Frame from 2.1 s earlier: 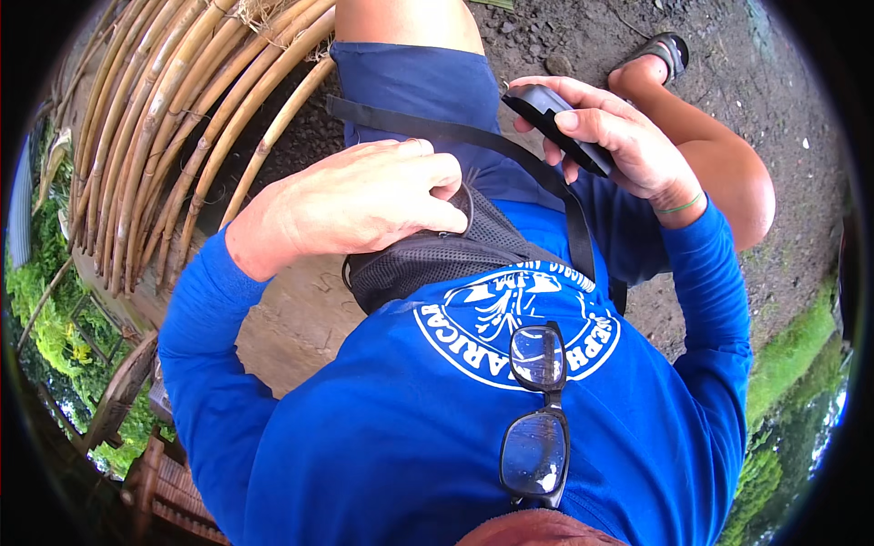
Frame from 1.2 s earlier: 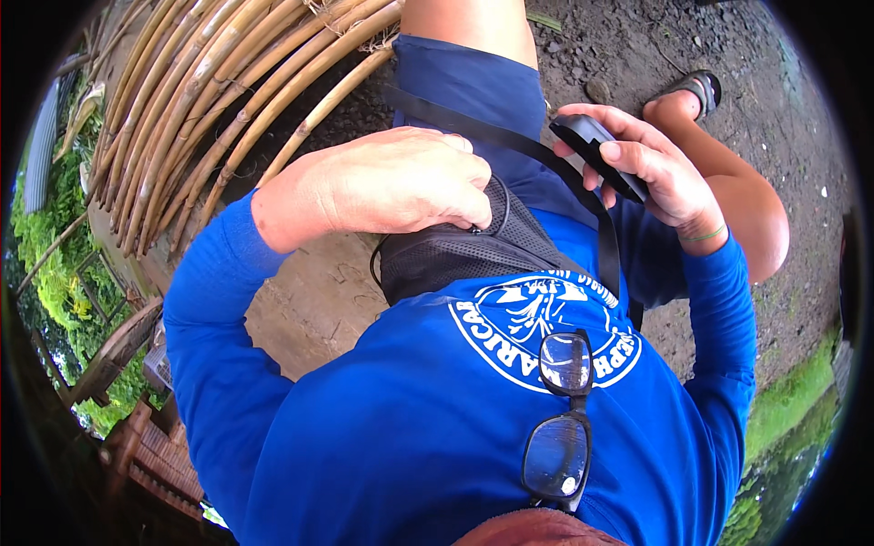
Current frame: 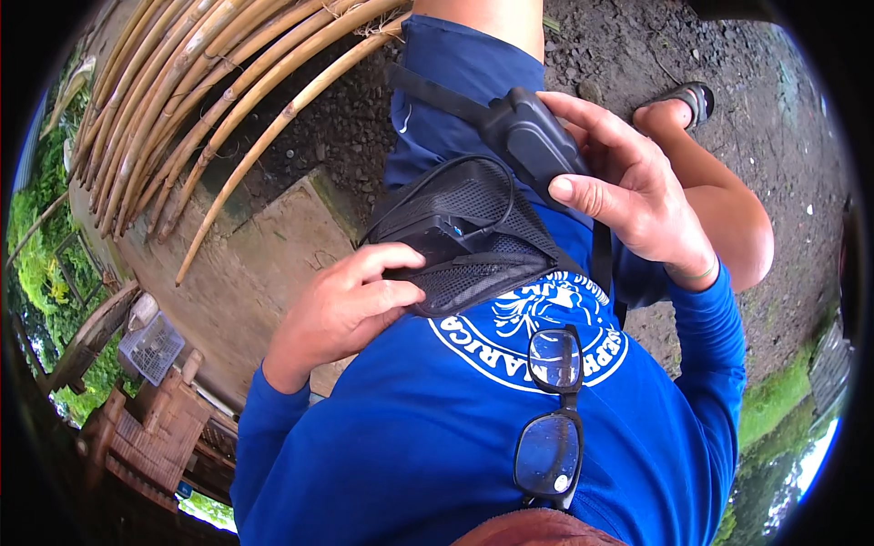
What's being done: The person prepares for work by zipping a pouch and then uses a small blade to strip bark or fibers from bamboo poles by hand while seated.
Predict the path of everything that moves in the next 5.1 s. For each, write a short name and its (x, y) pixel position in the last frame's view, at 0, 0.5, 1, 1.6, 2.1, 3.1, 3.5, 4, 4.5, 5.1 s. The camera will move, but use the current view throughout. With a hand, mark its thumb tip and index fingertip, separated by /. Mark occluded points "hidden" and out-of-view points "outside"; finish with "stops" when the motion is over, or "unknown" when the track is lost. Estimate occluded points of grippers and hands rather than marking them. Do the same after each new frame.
black handheld device: (538, 147) (426, 273) (428, 256) (468, 250) hidden hidden hidden hidden hidden hidden
left hand: (410, 313)/(417, 295) (406, 320)/(400, 301) (412, 267)/(404, 253) (425, 266)/(415, 248) (419, 267)/(423, 238) (363, 285)/(360, 276) (341, 269)/(347, 265) (346, 268)/(346, 256) (355, 280)/(358, 277) (431, 224)/(426, 226)
right hand: (552, 193)/(535, 105) (484, 278)/(449, 243) (479, 282)/(455, 251) (506, 279)/(513, 267) (494, 238)/(485, 218) (491, 237)/(483, 222) (492, 237)/(486, 223) (488, 239)/(482, 226) (486, 241)/(480, 228) (484, 249)/(481, 228)

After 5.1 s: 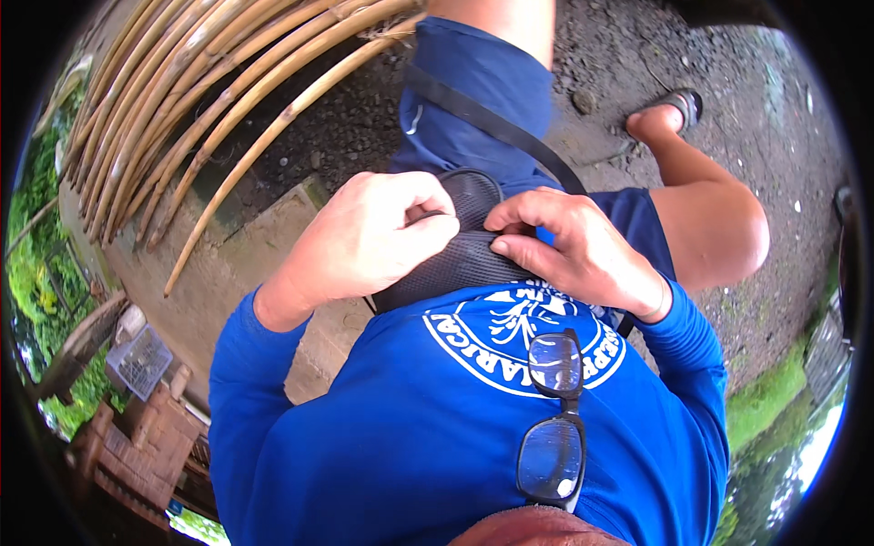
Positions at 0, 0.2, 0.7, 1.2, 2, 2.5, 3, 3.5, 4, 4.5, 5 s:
thin blade with blue handle: hidden hidden hidden hidden hidden (526, 25) (526, 25) (526, 25) (526, 25) (526, 25) (505, 17)
left hand: (448, 222)/(442, 225) (502, 228)/(488, 221) (539, 242)/(534, 233) (539, 269)/(535, 236) (373, 299)/(371, 300) (266, 122)/(250, 109) (535, 274)/(542, 267) (551, 296)/(578, 287) (528, 269)/(529, 264) (398, 5)/outside (383, 48)/(379, 34)
right hand: (502, 247)/(498, 226) (524, 259)/(525, 233) (535, 294)/(541, 274) (528, 284)/(532, 268) (389, 250)/(384, 243) outside (584, 121)/(586, 114) (524, 360)/(522, 360) (555, 363)/(550, 359) (623, 95)/(627, 80) (496, 32)/(510, 25)

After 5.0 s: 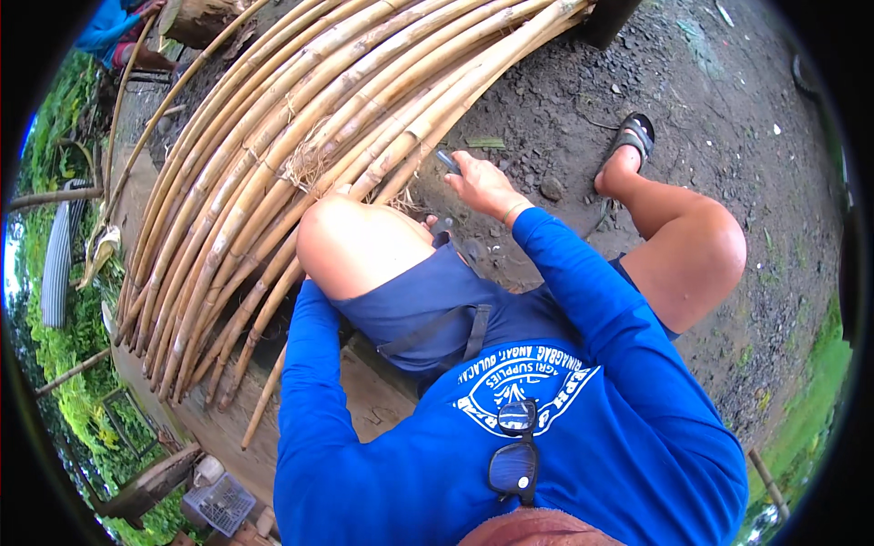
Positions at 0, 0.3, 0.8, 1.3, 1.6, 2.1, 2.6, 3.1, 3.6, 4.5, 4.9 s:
thin blade with blue handle: (448, 161) (414, 123) (397, 101) (389, 116) (383, 123) (393, 115) (423, 164) (420, 165) (378, 130) (392, 141) (398, 137)
long bamboo pole: (389, 158) (373, 158) (346, 166) (372, 138) (361, 140) (367, 127) (360, 134) (354, 133) (361, 128) (367, 133) (363, 139)
left hand: (369, 224)/(362, 212) (360, 197)/(345, 187) (323, 215)/(305, 195) (392, 159)/(360, 145) (378, 158)/(355, 144) (378, 146)/(355, 133) (369, 156)/(350, 144) (363, 159)/(347, 155) (369, 163)/(354, 149) (375, 156)/(352, 133) (385, 155)/(353, 143)
right hand: (449, 176)/(457, 162) (444, 166)/(446, 143) (442, 155)/(444, 129) (434, 162)/(433, 148) (421, 167)/(420, 152) (426, 151)/(427, 144) (469, 214)/(466, 196) (463, 213)/(461, 199) (403, 153)/(403, 148) (416, 170)/(411, 153) (424, 162)/(417, 142)

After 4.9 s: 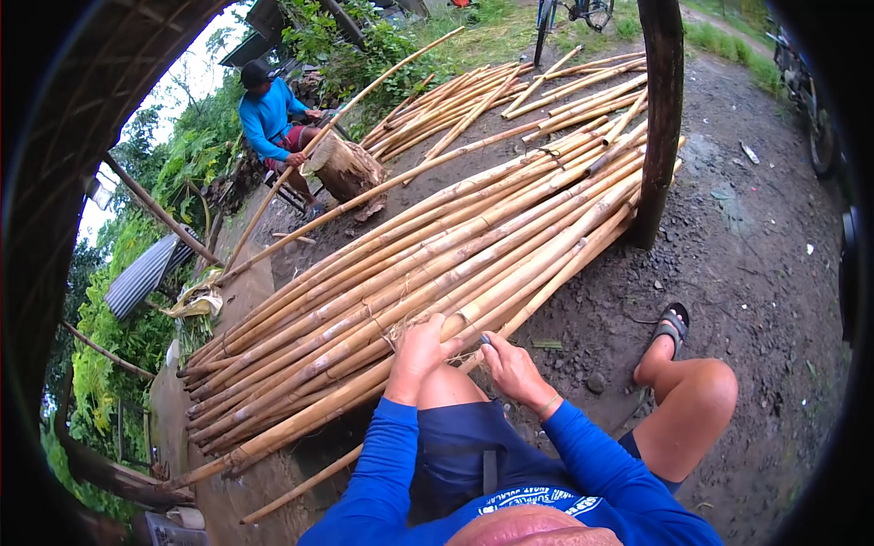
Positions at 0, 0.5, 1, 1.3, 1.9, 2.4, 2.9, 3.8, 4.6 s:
left hand: (463, 339)/(444, 326) (461, 335)/(440, 324) (462, 333)/(441, 326) (464, 332)/(442, 325) (463, 333)/(440, 327) (462, 335)/(440, 327) (462, 332)/(439, 325) (451, 331)/(442, 320) (436, 339)/(427, 333)
right hand: (486, 347)/(485, 334) (485, 346)/(487, 334) (487, 346)/(486, 332) (487, 346)/(487, 332) (487, 346)/(487, 332) (486, 347)/(486, 334) (486, 344)/(486, 332) (508, 367)/(507, 353) (501, 366)/(501, 355)

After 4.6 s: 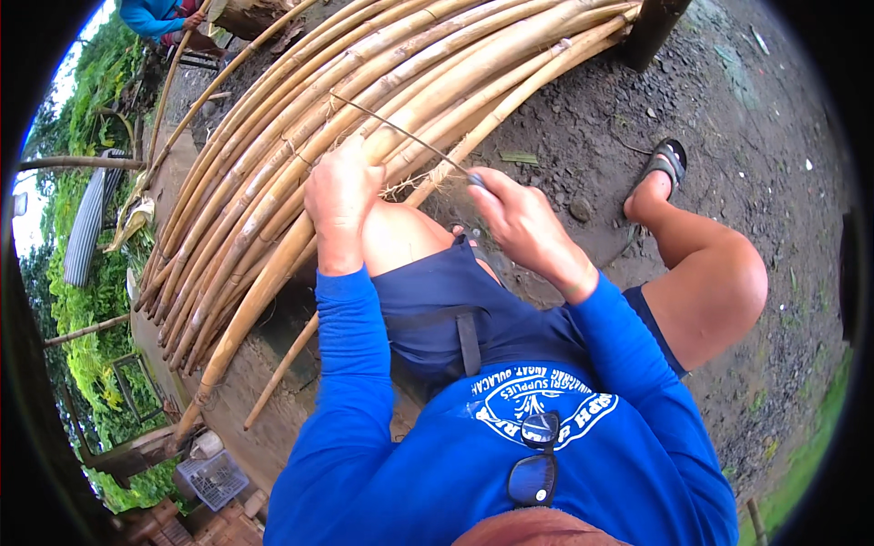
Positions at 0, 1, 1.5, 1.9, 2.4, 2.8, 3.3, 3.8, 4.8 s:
thin blade with blue handle: (421, 143) (399, 134) (395, 124) (406, 133) (410, 121) (448, 160) (467, 163) (437, 156) (446, 142)
long bamboo pole: (378, 145) (381, 154) (383, 149) (381, 147) (394, 143) (416, 154) (393, 141) (406, 138) (406, 135)
left hand: (377, 164)/(364, 156) (374, 170)/(363, 163) (377, 165)/(366, 160) (377, 165)/(365, 158) (409, 167)/(381, 152) (423, 180)/(397, 165) (399, 168)/(386, 160) (417, 166)/(405, 167) (416, 163)/(400, 164)
right hand: (474, 194)/(472, 177) (451, 183)/(447, 168) (452, 177)/(450, 166) (455, 182)/(455, 176) (455, 174)/(454, 158) (497, 220)/(498, 205) (514, 222)/(514, 211) (475, 203)/(479, 189) (483, 194)/(484, 179)

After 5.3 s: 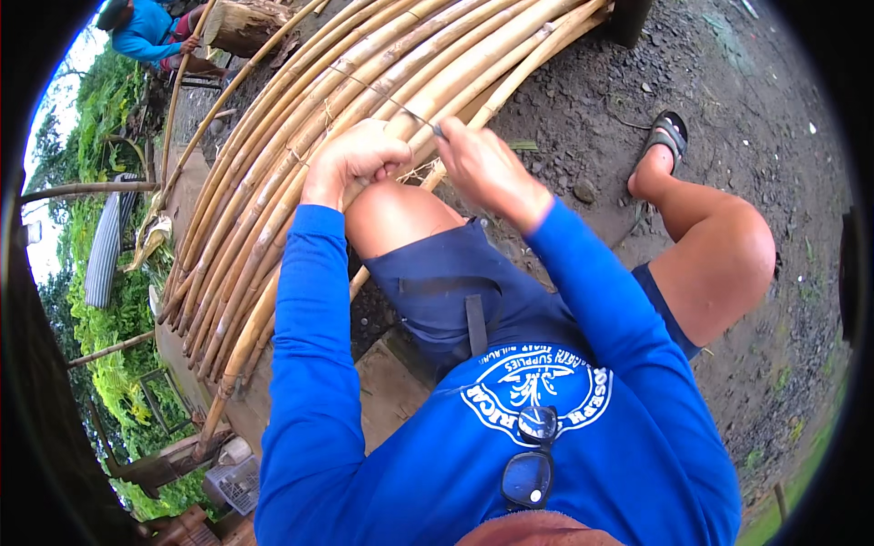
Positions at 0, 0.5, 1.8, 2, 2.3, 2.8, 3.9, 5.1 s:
thin blade with blue handle: (403, 108) (416, 112) (448, 134) (428, 111) (458, 138) (436, 120) (417, 100) (456, 152)
long bamboo pole: (397, 130) (399, 126) (398, 121) (400, 117) (399, 118) (400, 118) (406, 113) (397, 125)
left hand: (407, 157)/(397, 162) (410, 152)/(395, 157) (405, 148)/(398, 151) (409, 140)/(403, 142) (406, 145)/(400, 146) (409, 143)/(403, 143) (415, 136)/(409, 137) (403, 141)/(387, 135)
right hand: (453, 155)/(453, 145) (468, 161)/(471, 154) (487, 180)/(487, 166) (471, 155)/(473, 144) (497, 185)/(497, 170) (477, 167)/(478, 154) (460, 142)/(465, 133) (506, 208)/(508, 191)

